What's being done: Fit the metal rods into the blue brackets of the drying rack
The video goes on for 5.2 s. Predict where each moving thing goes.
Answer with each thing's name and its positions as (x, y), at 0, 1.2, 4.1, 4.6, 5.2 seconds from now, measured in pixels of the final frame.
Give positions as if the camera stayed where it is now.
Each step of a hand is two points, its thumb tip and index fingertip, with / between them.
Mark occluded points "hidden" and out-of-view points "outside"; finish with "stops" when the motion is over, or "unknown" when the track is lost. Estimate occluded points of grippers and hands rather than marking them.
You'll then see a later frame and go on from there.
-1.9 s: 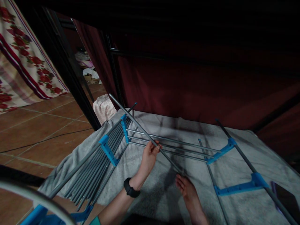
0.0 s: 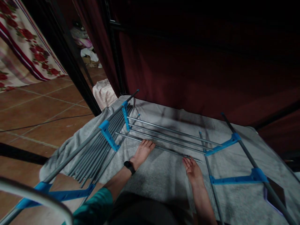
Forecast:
grey metal rod: (157, 146) (163, 148) (161, 147) (158, 146) (162, 147)
left hand: (151, 148)/(154, 146) (142, 144)/(147, 141) unknown
right hand: (189, 157)/(190, 159) (197, 158)/(198, 159) (199, 154)/(201, 158) (200, 153)/(202, 159) (199, 156)/(200, 159)

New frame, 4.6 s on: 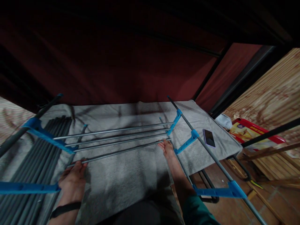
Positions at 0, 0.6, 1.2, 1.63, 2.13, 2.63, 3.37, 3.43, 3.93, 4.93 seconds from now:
grey metal rod: (123, 151) (127, 151) (130, 152) (131, 151) (127, 151) (128, 150) (125, 151) (123, 152) (125, 150) (104, 134)
right hand: (163, 137)/(166, 141) (163, 140)/(165, 142) (163, 141)/(165, 143) (163, 142)/(165, 144) (162, 140)/(165, 144) (162, 139)/(165, 142) (161, 141)/(164, 144) (161, 142)/(164, 144) (166, 148)/(167, 149) (145, 157)/(145, 158)

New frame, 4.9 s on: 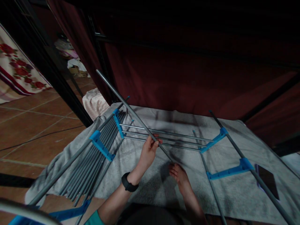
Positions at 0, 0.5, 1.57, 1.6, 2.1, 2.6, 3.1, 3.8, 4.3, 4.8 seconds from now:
grey metal rod: (147, 130) (173, 123) (158, 152) (159, 151) (160, 152) (161, 151) (158, 150) (166, 145) (178, 144) (184, 143)
left hand: (160, 141)/(158, 138) (156, 142)/(160, 139) (148, 153)/(152, 150) (148, 153)/(152, 150) (144, 152)/(148, 150) (137, 150)/(142, 148) (135, 148)/(136, 145) (132, 146)/(134, 144) (142, 150)/(143, 148) (144, 153)/(143, 151)
right hand: (174, 163)/(173, 165) (174, 163)/(174, 162) (190, 157)/(190, 159) (190, 157)/(190, 158) (191, 156)/(192, 158) (192, 154)/(193, 157) (193, 154)/(195, 157) (200, 142)/(199, 142) (198, 140)/(197, 139) (206, 137)/(204, 136)

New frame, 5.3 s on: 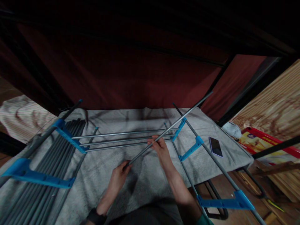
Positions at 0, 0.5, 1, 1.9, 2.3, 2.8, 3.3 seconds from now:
grey metal rod: (161, 136) (161, 130) (158, 123) (119, 135) (119, 140) (121, 145) (126, 147)
left hand: (131, 165)/(132, 165) (141, 166)/(142, 165) (142, 166)/(141, 163) (133, 146)/(133, 142) (122, 140)/(123, 138) (95, 133)/(96, 133) (88, 135)/(88, 141)
right hand: (152, 140)/(153, 138) (142, 152)/(143, 148) (143, 157)/(143, 153) (151, 166)/(149, 162) (158, 165)/(157, 162) (162, 161)/(163, 160) (167, 155)/(168, 153)

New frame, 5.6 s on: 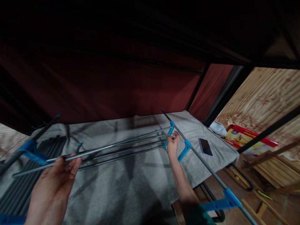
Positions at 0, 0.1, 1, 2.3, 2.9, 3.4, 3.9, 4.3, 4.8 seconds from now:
grey metal rod: (122, 142) (123, 142) (130, 138) (131, 135) (129, 137) (130, 136) (129, 133) stops

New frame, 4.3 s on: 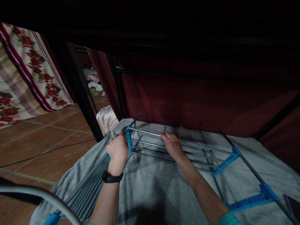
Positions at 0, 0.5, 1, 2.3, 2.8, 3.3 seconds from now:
grey metal rod: (177, 140) (178, 140) (178, 143) (171, 139) stops
left hand: (121, 140)/(123, 136) (126, 133)/(131, 127) (126, 131)/(126, 126) unknown
right hand: (166, 139)/(158, 134) (166, 140)/(158, 135) (163, 141)/(158, 137) (204, 163)/(203, 156) unknown

